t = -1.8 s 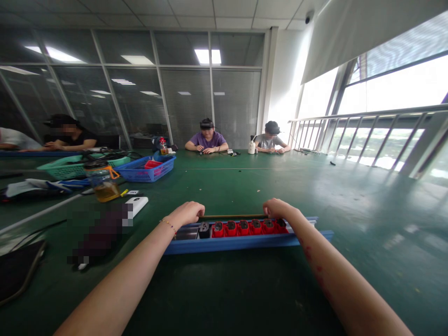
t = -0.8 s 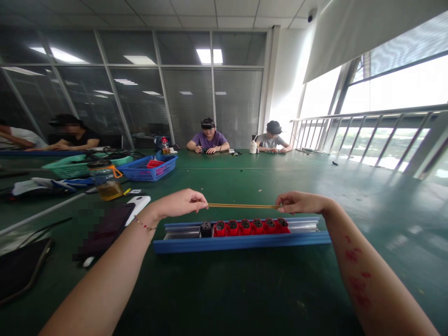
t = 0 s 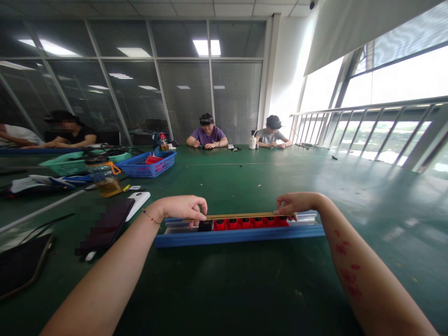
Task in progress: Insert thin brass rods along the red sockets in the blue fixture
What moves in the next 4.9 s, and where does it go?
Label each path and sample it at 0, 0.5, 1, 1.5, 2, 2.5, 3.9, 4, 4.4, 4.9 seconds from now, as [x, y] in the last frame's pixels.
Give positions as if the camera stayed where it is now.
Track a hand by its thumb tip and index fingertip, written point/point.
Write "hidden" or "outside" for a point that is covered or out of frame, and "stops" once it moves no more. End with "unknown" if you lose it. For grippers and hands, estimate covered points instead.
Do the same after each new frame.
thin brass rod: [240, 215] [239, 215] [239, 214] [238, 199] [226, 198] [231, 204] [231, 205] [231, 205] stops
thin brass rod: [238, 216] [235, 216] [235, 216] [235, 216] [235, 216] [235, 211] [233, 206] stops
left hand: [207, 220]/[206, 217] [210, 214]/[210, 214] [215, 218]/[213, 219] [207, 191]/[205, 193] [204, 198]/[203, 199] [208, 206]/[210, 207] stops
right hand: [277, 214]/[282, 215] [278, 214]/[280, 210] [282, 214]/[278, 213] [282, 214]/[280, 207] [279, 214]/[275, 216] [279, 205]/[276, 207] [265, 207]/[256, 208] [265, 207]/[256, 207] [272, 203]/[271, 203] [280, 214]/[281, 212]

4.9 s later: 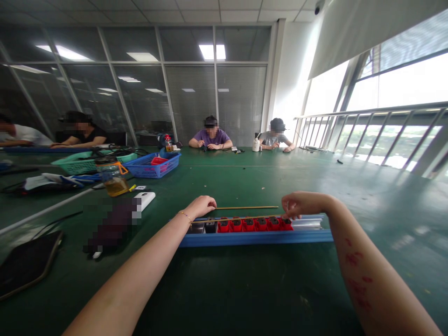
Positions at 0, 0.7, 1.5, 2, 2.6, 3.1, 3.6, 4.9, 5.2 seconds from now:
thin brass rod: [239, 207] [240, 208] [239, 207] [238, 209] [246, 195] [246, 213] [246, 216] [244, 216] [251, 214]
thin brass rod: [239, 208] [240, 208] [239, 208] [238, 210] [246, 195] [246, 214] [247, 217] [241, 219] [241, 219]
thin brass rod: [237, 219] [259, 205] [240, 209] [238, 210] [246, 196] [246, 215] [246, 219] [236, 220] [236, 220]
left hand: [216, 208]/[216, 209] [217, 207]/[216, 209] [213, 209]/[215, 207] [204, 212]/[209, 212] [215, 197]/[215, 197] [215, 212]/[205, 218] [213, 219]/[207, 223] [222, 216]/[220, 219] [221, 210]/[219, 214]
right hand: [286, 218]/[286, 216] [295, 198]/[296, 201] [271, 208]/[264, 205] [273, 212]/[268, 210] [278, 201]/[277, 201] [283, 213]/[287, 215] [284, 218]/[290, 217] [282, 216]/[283, 215] [283, 214]/[280, 208]

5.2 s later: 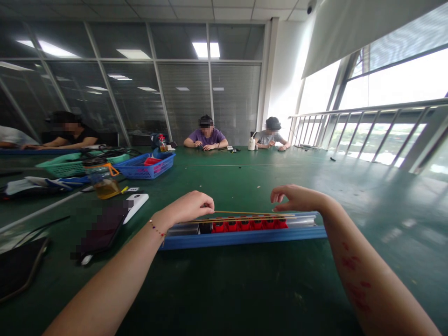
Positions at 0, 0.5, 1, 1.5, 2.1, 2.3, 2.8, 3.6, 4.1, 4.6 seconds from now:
thin brass rod: [245, 213] [220, 203] [224, 208] [224, 209] [225, 208] [226, 209] [227, 208] [232, 209] [229, 209] [228, 211]
thin brass rod: [234, 218] [234, 218] [234, 215] [251, 205] [233, 210] [231, 210] [231, 209] [233, 210] [228, 210] [228, 211]
thin brass rod: [232, 220] [232, 220] [232, 220] [232, 220] [232, 220] [232, 220] [230, 220] [241, 209] [230, 211] [228, 211]
left hand: [214, 210]/[213, 215] [201, 202]/[200, 204] [200, 210]/[204, 212] [202, 210]/[204, 212] [205, 213]/[204, 213] [204, 212]/[204, 213] [204, 212]/[205, 213] [206, 210]/[204, 213] [203, 212]/[203, 213] [196, 213]/[202, 213]
right hand: [277, 212]/[274, 206] [279, 214]/[271, 217] [281, 207]/[278, 210] [296, 200]/[292, 200] [271, 210]/[260, 212] [269, 210]/[259, 210] [269, 224]/[265, 221] [286, 206]/[283, 208] [256, 207]/[254, 207] [257, 212]/[252, 210]

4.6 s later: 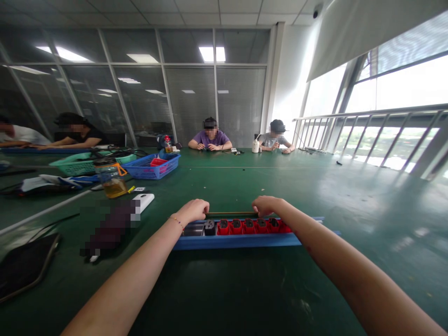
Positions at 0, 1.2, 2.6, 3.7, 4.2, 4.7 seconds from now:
thin brass rod: [232, 213] [232, 212] [243, 219] stops
left hand: [201, 214]/[207, 215] [224, 213]/[230, 215] [185, 248]/[187, 243] unknown
right hand: [262, 216]/[257, 213] [269, 204]/[277, 215] [334, 225]/[332, 223] unknown

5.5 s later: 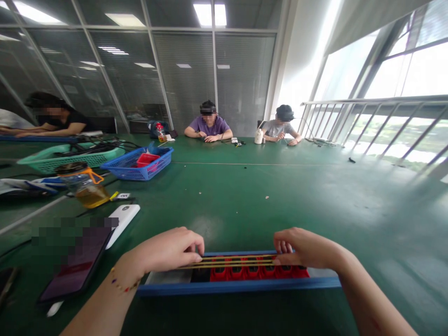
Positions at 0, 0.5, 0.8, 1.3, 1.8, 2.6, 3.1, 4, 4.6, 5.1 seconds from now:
thin brass rod: [234, 257] [237, 238] [228, 228] [233, 232] [235, 231] [233, 231] [235, 231] [238, 232] [233, 232] [236, 231]
thin brass rod: [234, 261] [234, 261] [234, 261] [234, 265] [257, 233] [237, 235] [237, 233] [239, 233] [233, 234] [236, 233]
thin brass rod: [232, 266] [232, 266] [232, 266] [232, 266] [232, 266] [232, 266] [236, 266] [254, 236] [234, 236] [236, 235]
left hand: [200, 258]/[201, 261] [200, 231]/[198, 234] [198, 222]/[198, 226] [202, 232]/[202, 236] [203, 230]/[205, 234] [207, 233]/[206, 234] [206, 233]/[206, 235] [207, 233]/[206, 235] [208, 235]/[206, 235] [201, 233]/[206, 235]
right hand: [279, 261]/[280, 256] [282, 255]/[271, 236] [282, 258]/[277, 262] [282, 259]/[278, 265] [305, 236]/[304, 239] [269, 238]/[258, 240] [272, 258]/[269, 257] [297, 234]/[299, 239] [258, 234]/[257, 234] [276, 234]/[267, 231]

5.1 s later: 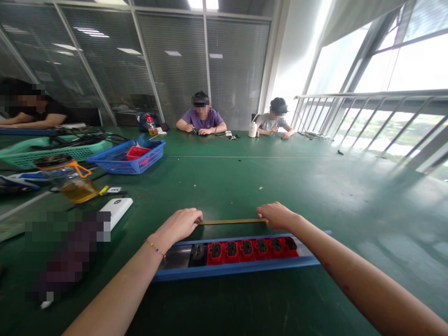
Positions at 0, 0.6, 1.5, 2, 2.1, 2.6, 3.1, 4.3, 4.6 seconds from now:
thin brass rod: [231, 220] [233, 213] [241, 244] [242, 243] [242, 243] [239, 242] [237, 243] [225, 214] [226, 220]
thin brass rod: [231, 221] [233, 213] [242, 246] [242, 246] [242, 246] [240, 245] [237, 245] [226, 248] [226, 248]
thin brass rod: [231, 223] [233, 215] [242, 248] [243, 249] [242, 249] [240, 248] [237, 249] [224, 252] [224, 252]
left hand: [197, 222]/[201, 223] [195, 216]/[196, 216] [201, 244]/[197, 247] [199, 245]/[197, 247] [199, 245]/[197, 248] [199, 242]/[198, 249] [204, 246]/[206, 249] [195, 213]/[195, 218] [197, 221]/[197, 224]
right hand: [268, 221]/[260, 218] [275, 218]/[268, 218] [287, 236]/[291, 238] [287, 237]/[289, 239] [288, 236]/[288, 236] [289, 235]/[285, 233] [281, 241]/[275, 240] [261, 240]/[257, 239] [264, 244]/[263, 249]

